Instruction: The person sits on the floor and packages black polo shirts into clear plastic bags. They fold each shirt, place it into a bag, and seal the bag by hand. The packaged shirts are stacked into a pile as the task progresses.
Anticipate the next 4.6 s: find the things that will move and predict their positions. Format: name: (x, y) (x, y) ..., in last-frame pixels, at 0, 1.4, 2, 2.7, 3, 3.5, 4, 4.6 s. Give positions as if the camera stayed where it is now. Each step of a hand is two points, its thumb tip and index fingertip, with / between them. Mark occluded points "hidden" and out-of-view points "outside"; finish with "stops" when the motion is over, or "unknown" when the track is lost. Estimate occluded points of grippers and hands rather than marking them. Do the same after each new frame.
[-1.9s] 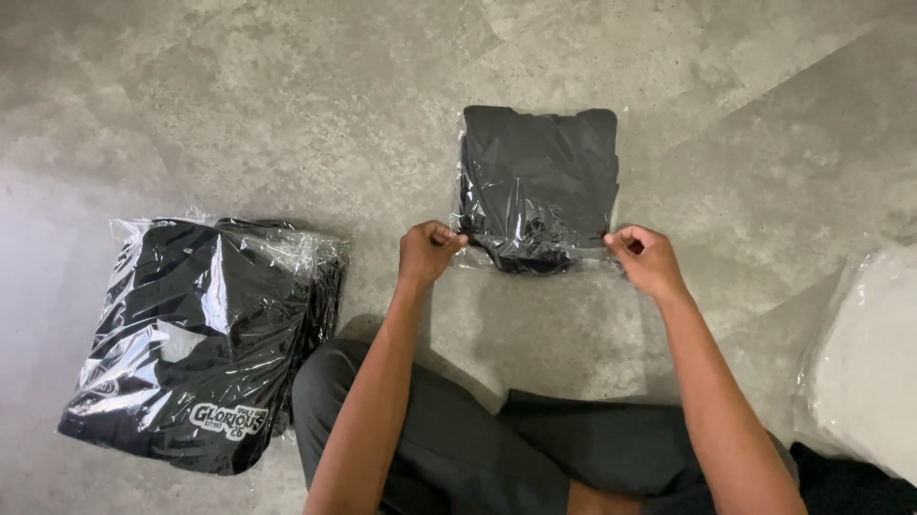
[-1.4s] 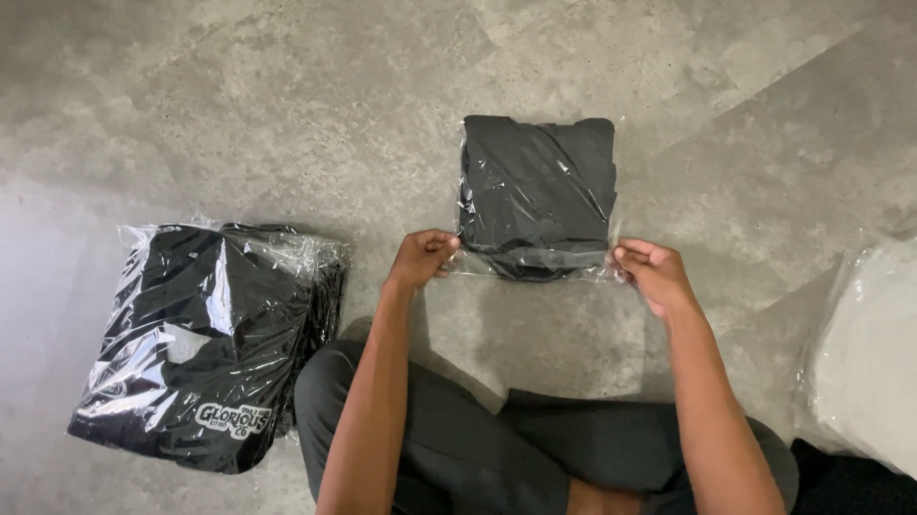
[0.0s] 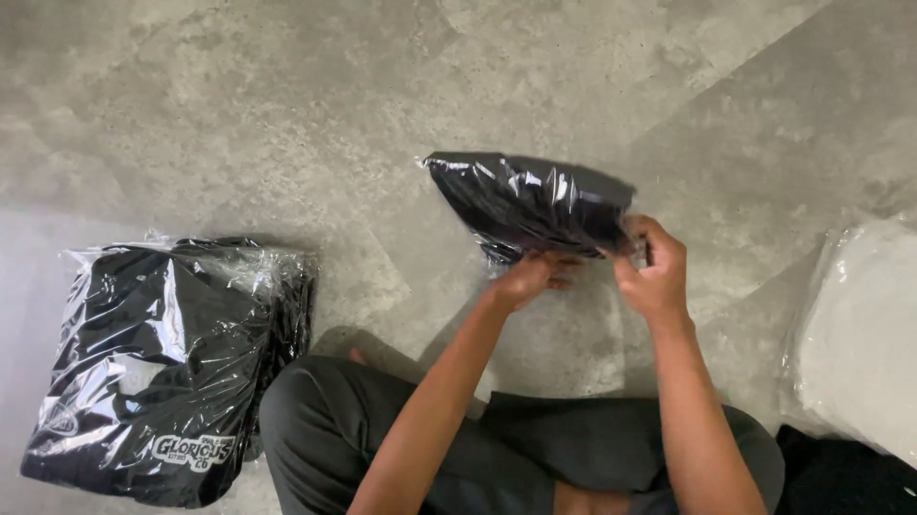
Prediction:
black polo shirt in clear plastic bag: (533, 209) (538, 294) (536, 285) (536, 282) (536, 283) (538, 294) (510, 312) (131, 381)
left hand: (565, 247)/(577, 252) (521, 304)/(531, 261) (523, 294)/(532, 253) (524, 291)/(532, 250) (524, 291)/(533, 250) (478, 285)/(451, 248) (457, 277)/(442, 246) (0, 364)/(25, 361)
right hand: (600, 240)/(615, 237) (532, 308)/(550, 263) (532, 300)/(549, 254) (533, 298)/(549, 249) (533, 298)/(548, 249) (597, 294)/(637, 262) (547, 333)/(558, 316) (227, 366)/(233, 342)

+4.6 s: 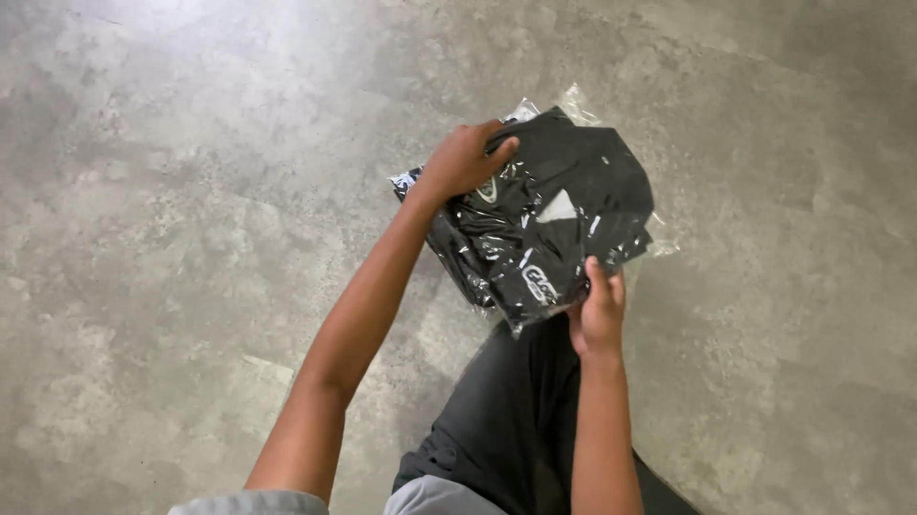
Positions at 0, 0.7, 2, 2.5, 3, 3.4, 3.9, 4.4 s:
black polo shirt in clear plastic bag: (553, 215) (499, 201) (501, 207) (497, 203) (532, 198) stops
left hand: (519, 145)/(504, 147) (496, 160)/(490, 121) (510, 194)/(511, 156) (528, 213)/(550, 180) (703, 467)/(727, 451) outside outside outside
right hand: (594, 257)/(598, 247) (538, 202)/(594, 172) (500, 206)/(532, 177) (552, 259)/(581, 216) (698, 485)/(744, 474) outside outside outside

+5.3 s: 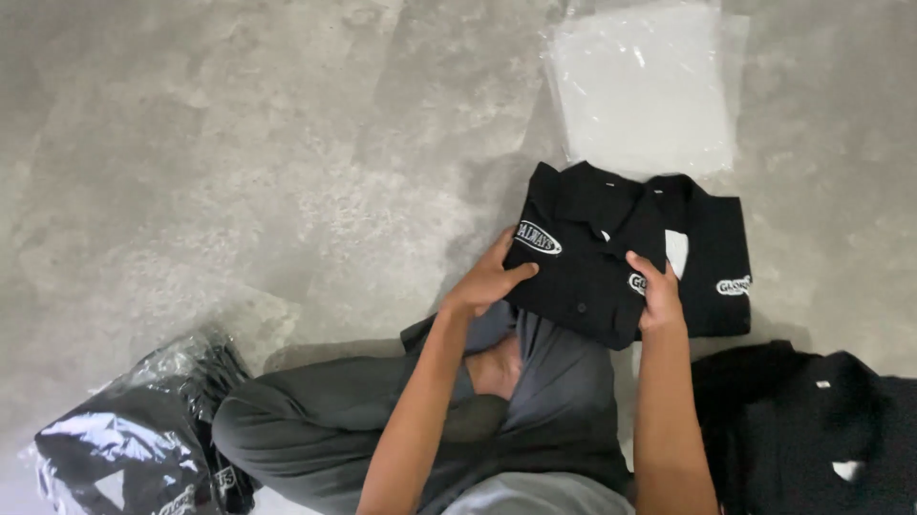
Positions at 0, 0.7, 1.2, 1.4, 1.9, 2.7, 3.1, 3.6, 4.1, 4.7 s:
folded black polo shirt: (587, 253) (386, 229) stops
clear plastic bag: hidden (640, 88) (640, 88) (646, 91) (556, 117) (377, 230) (325, 238) (323, 242) (323, 240) (330, 237)
left hand: (543, 269)/(530, 226) (366, 285)/(345, 272) (431, 242)/(428, 219) (508, 216)/(517, 203) (522, 151)/(522, 157) (309, 261)/(305, 236) (366, 240)/(343, 219) (400, 247)/(372, 222) (393, 245)/(372, 222) (402, 244)/(375, 222)
right hand: (627, 254)/(636, 244) (415, 212)/(426, 196) (551, 154)/(572, 124) (585, 168)/(597, 153) (519, 194)/(533, 150) (445, 188)/(465, 163) (407, 236)/(425, 217) (418, 254)/(415, 240) (429, 242)/(427, 242) (446, 215)/(448, 218)

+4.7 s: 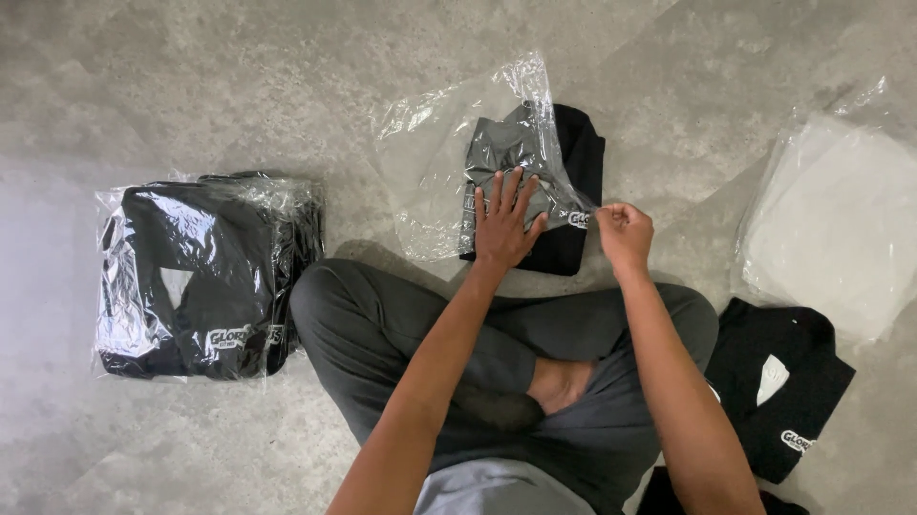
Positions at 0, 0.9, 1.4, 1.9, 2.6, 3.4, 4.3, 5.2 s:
folded black polo shirt: (534, 189) (534, 189) (534, 189) (534, 189) (534, 189) (534, 189) (566, 190) (638, 149)
clear plastic bag: (473, 160) (462, 170) (465, 172) (466, 178) (467, 180) (459, 183) (434, 187) (422, 181)
left hand: (547, 213)/(535, 177) (532, 189)/(528, 154) (537, 189)/(529, 152) (523, 193)/(513, 153) (532, 162)/(517, 120) (533, 153)/(525, 110) (485, 210)/(476, 175) (482, 206)/(469, 171)
right hand: (602, 212)/(601, 216) (542, 190)/(548, 194) (596, 180)/(590, 180) (540, 147)/(545, 148) (575, 127)/(584, 115) (574, 131)/(574, 136) (588, 194)/(598, 191) (650, 160)/(692, 188)

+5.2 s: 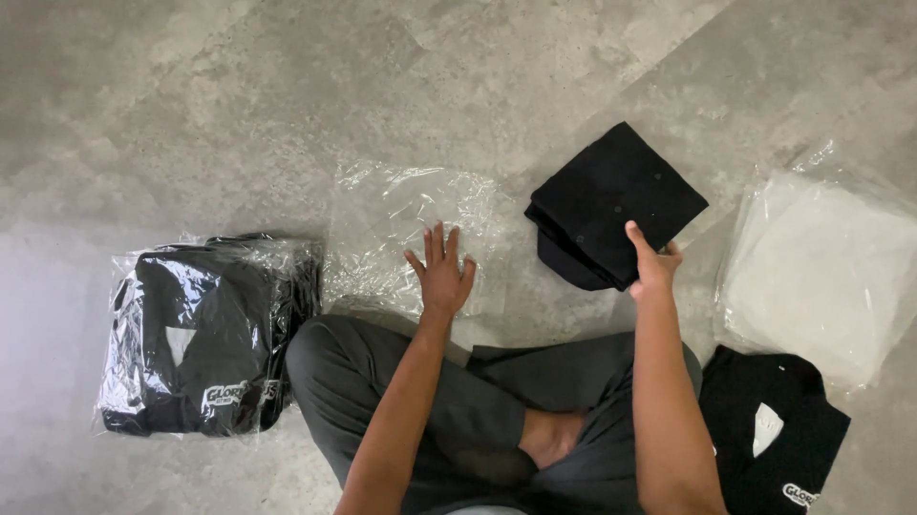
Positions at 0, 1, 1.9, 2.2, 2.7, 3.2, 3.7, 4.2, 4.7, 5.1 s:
folded black polo shirt: (613, 206) (587, 251) (588, 267) (584, 266) (599, 245) (564, 258) (509, 282) (509, 300) (511, 282) (510, 251)
clear plastic bag: (413, 240) (419, 245) (419, 245) (418, 245) (426, 216) (493, 173) (483, 169) (459, 157) (439, 156) (450, 141)
left hand: (469, 262)/(456, 230) (519, 281)/(550, 256) (528, 279)/(539, 255) (494, 295)/(483, 259) (487, 268)/(477, 243) (475, 251)/(480, 242) (465, 226)/(467, 223) (455, 209)/(455, 200) (458, 213)/(461, 204) (475, 229)/(481, 225)
right hand: (623, 217)/(667, 241) (615, 242)/(608, 226) (563, 301)/(571, 247) (577, 289)/(574, 243) (598, 263)/(617, 213) (552, 293)/(557, 265) (523, 308)/(523, 258) (528, 320)/(509, 284) (517, 301)/(512, 277) (510, 270)/(521, 247)

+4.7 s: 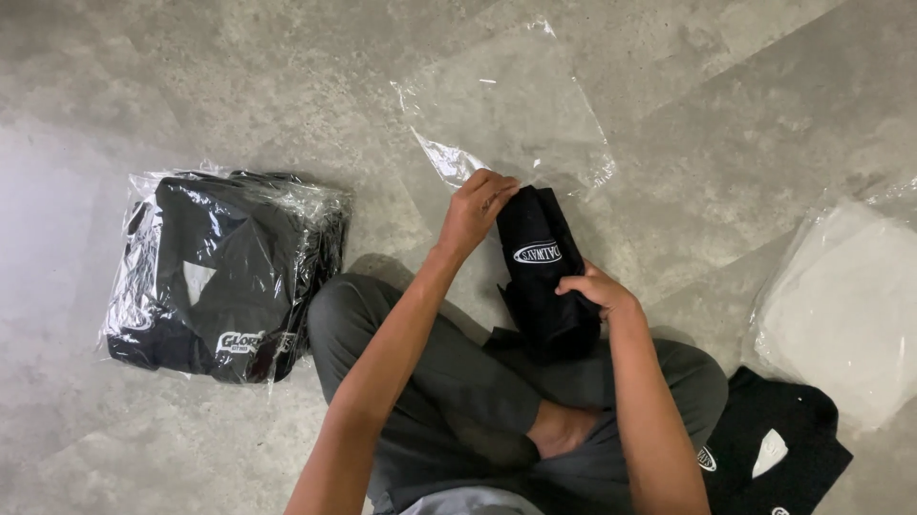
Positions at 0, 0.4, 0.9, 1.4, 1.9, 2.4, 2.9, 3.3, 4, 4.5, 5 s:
folded black polo shirt: (546, 269) (551, 236) (531, 247) (533, 250) (544, 228) (550, 223) (549, 209) (544, 205) (545, 171) (529, 145) (509, 157)
clear plastic bag: (504, 122) (521, 107) (514, 123) (523, 126) (503, 110) (514, 115) (507, 147) (519, 150) (513, 134) (507, 146) (506, 157)
left hand: (514, 188)/(520, 180) (529, 209)/(536, 206) (538, 204)/(544, 196) (544, 190)/(548, 183) (523, 198)/(534, 183) (530, 209)/(550, 203) (518, 253)/(451, 232) (502, 264)/(500, 254) (488, 258)/(480, 237) (507, 265)/(504, 254) (498, 267)/(481, 249)
right hand: (553, 291)/(549, 264) (553, 257)/(564, 235) (526, 266)/(535, 229) (498, 268)/(519, 238) (522, 255)/(540, 216) (531, 251)/(580, 181) (528, 225)/(578, 168) (522, 226)/(560, 179) (519, 195)/(569, 151) (512, 178)/(562, 97) (540, 129)/(569, 106)

